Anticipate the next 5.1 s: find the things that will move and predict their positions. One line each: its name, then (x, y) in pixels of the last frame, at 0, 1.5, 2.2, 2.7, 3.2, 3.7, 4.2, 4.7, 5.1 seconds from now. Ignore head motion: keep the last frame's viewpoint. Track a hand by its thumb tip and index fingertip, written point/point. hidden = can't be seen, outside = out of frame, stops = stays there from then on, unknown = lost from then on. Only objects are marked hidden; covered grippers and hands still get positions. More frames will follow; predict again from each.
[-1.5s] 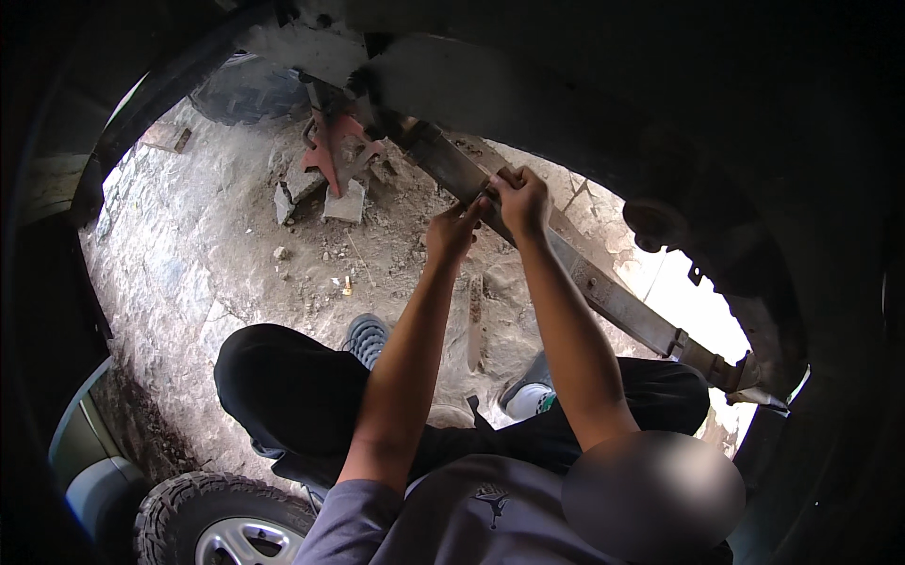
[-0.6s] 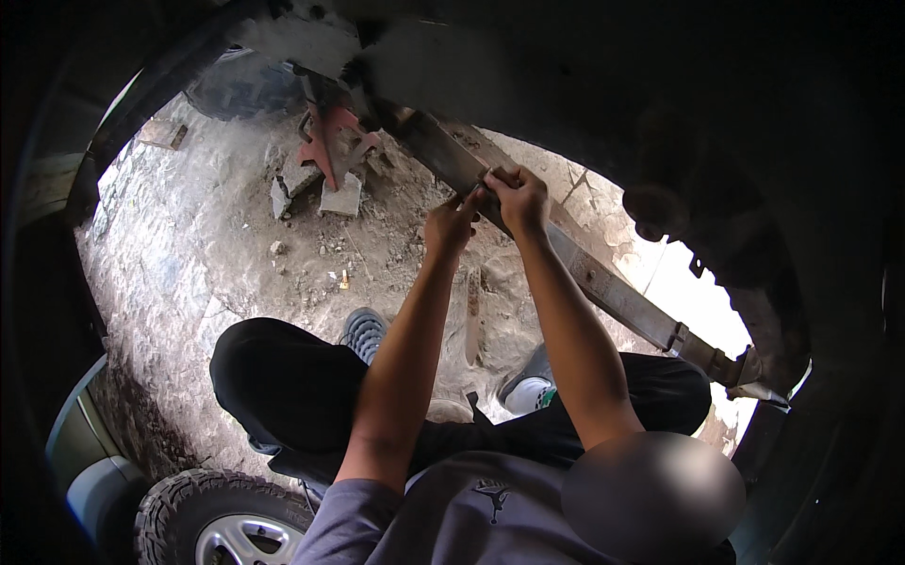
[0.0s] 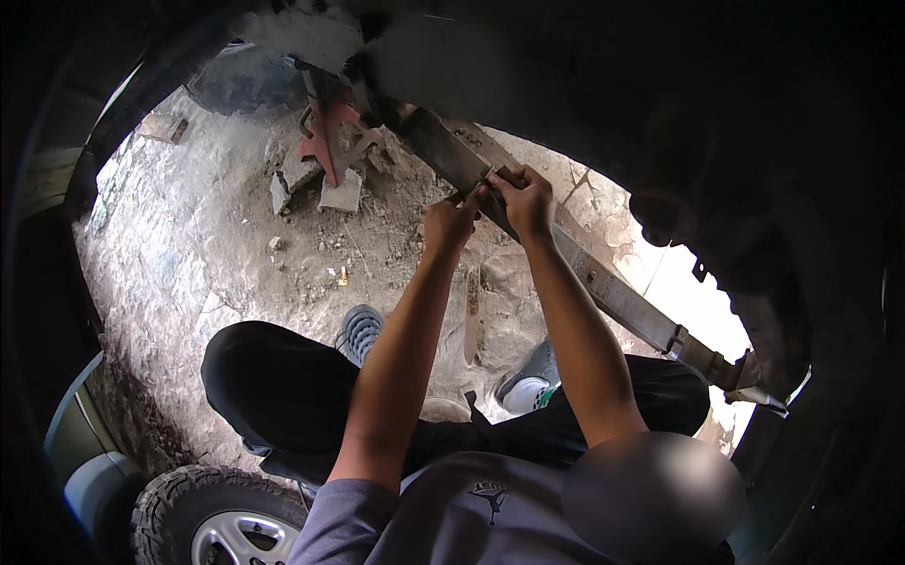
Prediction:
right hand: (494, 171)/(505, 178) (484, 163)/(497, 165) (491, 176)/(507, 179) (495, 175)/(509, 176) (479, 161)/(493, 166) (482, 169)/(501, 171) (502, 179)/(509, 184) (498, 172)/(513, 180) (497, 168)/(514, 175)

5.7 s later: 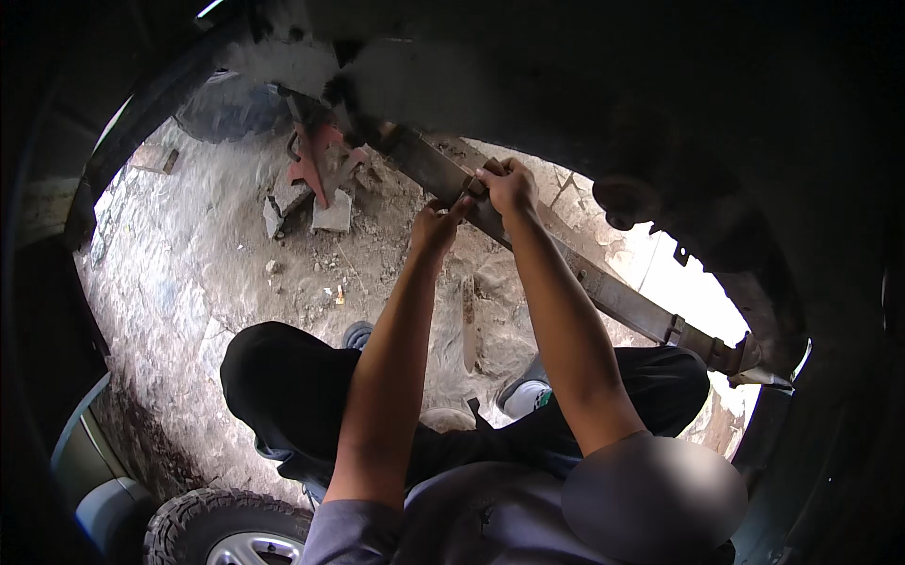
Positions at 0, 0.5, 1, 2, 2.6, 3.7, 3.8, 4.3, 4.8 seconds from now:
small folded brown sandpaper: (474, 191) (471, 213) (466, 204) (460, 200) (465, 204) stops
right hand: (477, 171)/(494, 175) (478, 217)/(499, 194) (484, 183)/(487, 172) (467, 193)/(468, 177) (474, 197)/(473, 171) (479, 204)/(472, 179) (478, 201)/(475, 175) (478, 216)/(469, 192) (478, 211)/(476, 194)

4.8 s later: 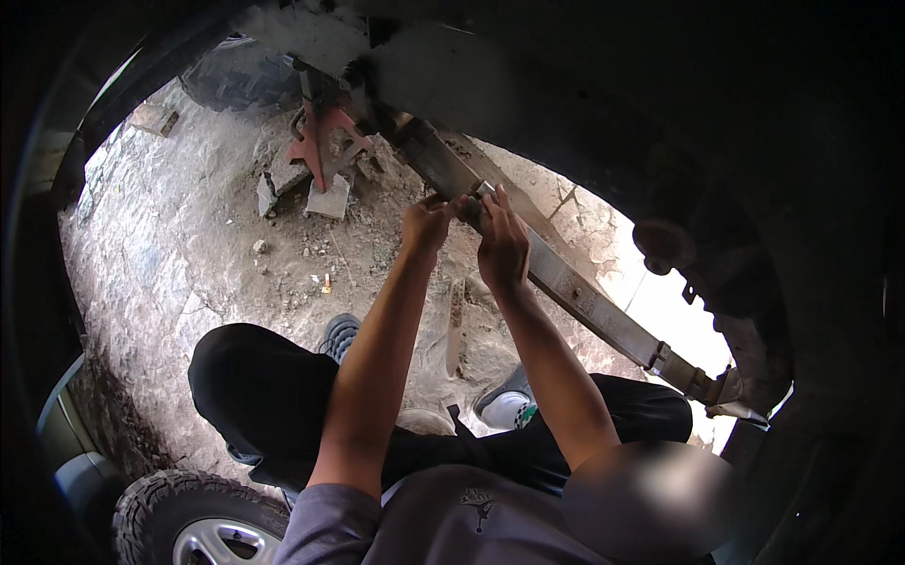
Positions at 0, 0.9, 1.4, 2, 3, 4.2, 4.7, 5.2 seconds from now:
small folded brown sandpaper: (470, 210) (472, 206) (466, 208) (470, 206) (463, 210) (466, 231) (466, 219) (470, 211)
left hand: (465, 199)/(459, 197) (463, 204)/(458, 200) (460, 196)/(458, 194) (458, 197)/(455, 201) (458, 198)/(457, 216) (460, 212)/(461, 225) (461, 199)/(454, 233) (461, 195)/(448, 220)
right hand: (488, 216)/(489, 198) (488, 207)/(487, 190) (485, 209)/(484, 186) (483, 204)/(482, 182) (480, 213)/(480, 191) (475, 215)/(480, 219) (474, 200)/(484, 210) (473, 198)/(484, 206)

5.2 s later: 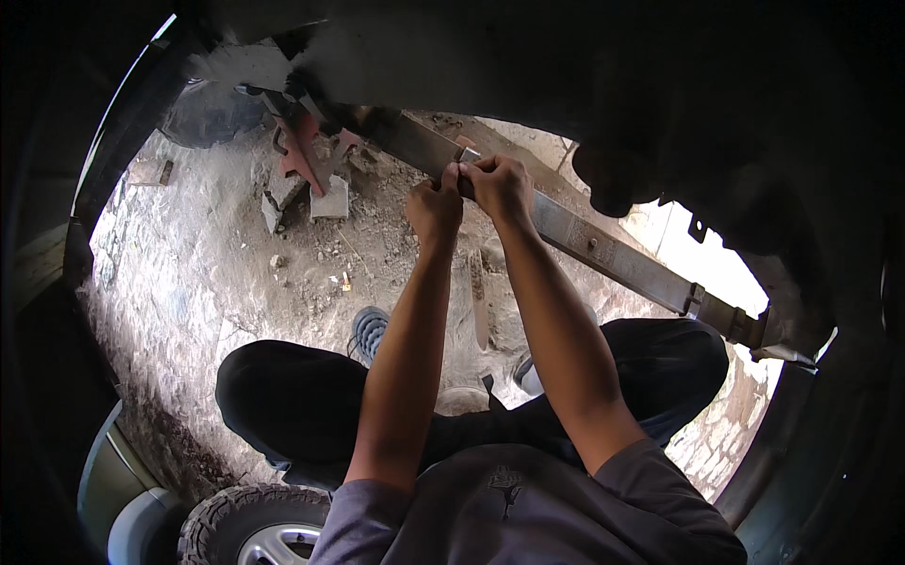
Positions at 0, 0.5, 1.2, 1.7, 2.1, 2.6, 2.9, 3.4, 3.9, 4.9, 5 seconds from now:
small folded brown sandpaper: (465, 185) (470, 205) (474, 225) (471, 233) (458, 246) (456, 253) (435, 265) (427, 264) (460, 238) (461, 175) (461, 175)
left hand: (451, 171)/(446, 198) (457, 187)/(455, 212) (451, 211)/(453, 210) (448, 227)/(447, 213) (436, 237)/(438, 228) (439, 247)/(435, 243) (419, 251)/(422, 249) (416, 251)/(419, 247) (427, 236)/(437, 226) (420, 186)/(428, 187) (419, 184)/(426, 189)
right hand: (464, 171)/(479, 176) (471, 184)/(484, 188) (478, 215)/(480, 206) (472, 227)/(473, 217) (459, 238)/(459, 229) (454, 250)/(456, 239) (445, 258)/(437, 243) (434, 264)/(436, 244) (456, 247)/(466, 235) (459, 190)/(460, 165) (462, 193)/(462, 168)

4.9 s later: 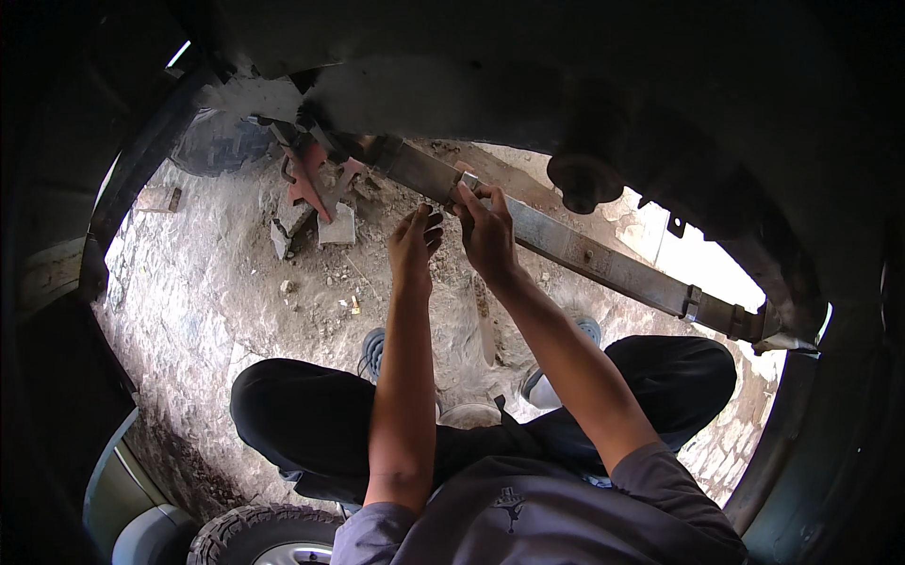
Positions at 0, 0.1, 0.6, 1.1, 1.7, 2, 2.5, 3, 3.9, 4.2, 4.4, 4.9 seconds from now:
small folded brown sandpaper: (461, 194) (461, 194) (450, 203) (447, 206) (448, 204) (450, 207) (445, 201) (449, 199) (449, 240) (454, 244) (473, 262) (473, 238)
left hand: (423, 206)/(431, 207) (422, 204)/(429, 208) (433, 188)/(430, 201) (434, 194)/(426, 209) (439, 193)/(422, 206) (436, 193)/(427, 207) (435, 192)/(429, 204) (436, 196)/(432, 205) (453, 236)/(470, 246) (450, 233)/(467, 237) (467, 242)/(475, 239) (464, 218)/(465, 220)
right hand: (460, 208)/(460, 184) (463, 211)/(462, 187) (469, 215)/(460, 189) (471, 227)/(462, 195) (472, 222)/(468, 187) (472, 224)/(468, 189) (468, 224)/(465, 189) (469, 216)/(465, 181) (455, 266)/(456, 228) (460, 253)/(466, 227) (476, 239)/(479, 228) (474, 210)/(479, 214)

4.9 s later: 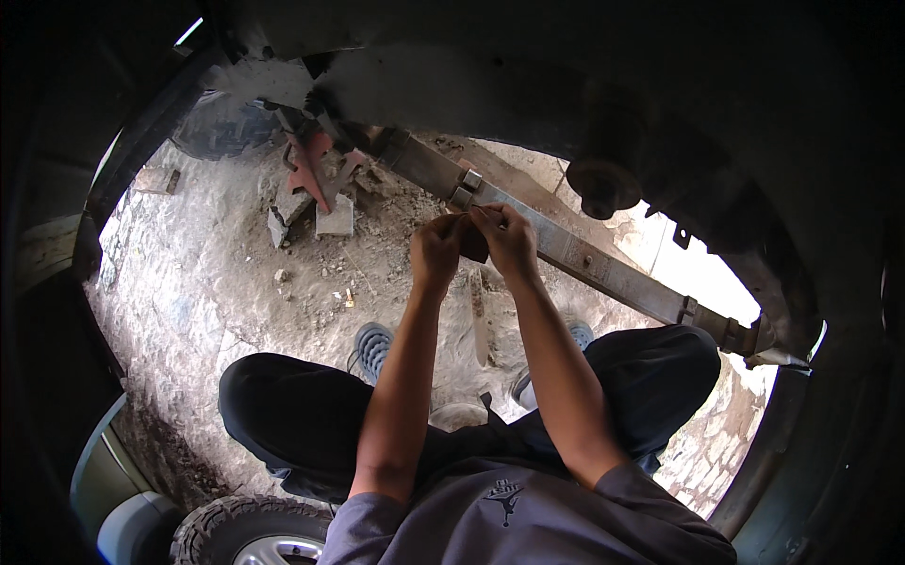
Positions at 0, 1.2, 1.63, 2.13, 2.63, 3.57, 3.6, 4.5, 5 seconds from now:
small folded brown sandpaper: (472, 237) (470, 229) (475, 231) (473, 225) (465, 214) (466, 217) (464, 216) stops
left hand: (464, 216)/(465, 218) (464, 203)/(469, 234) (466, 207)/(471, 239) (463, 205)/(469, 227) (460, 202)/(463, 226) (460, 201)/(461, 224) (459, 203)/(460, 226) (457, 195)/(455, 216) (453, 196)/(452, 216)
right hand: (475, 209)/(479, 213) (468, 194)/(486, 204) (468, 196)/(485, 204) (468, 193)/(483, 204) (465, 191)/(479, 202) (464, 197)/(481, 207) (463, 195)/(480, 204) (460, 187)/(472, 192) (457, 188)/(469, 194)

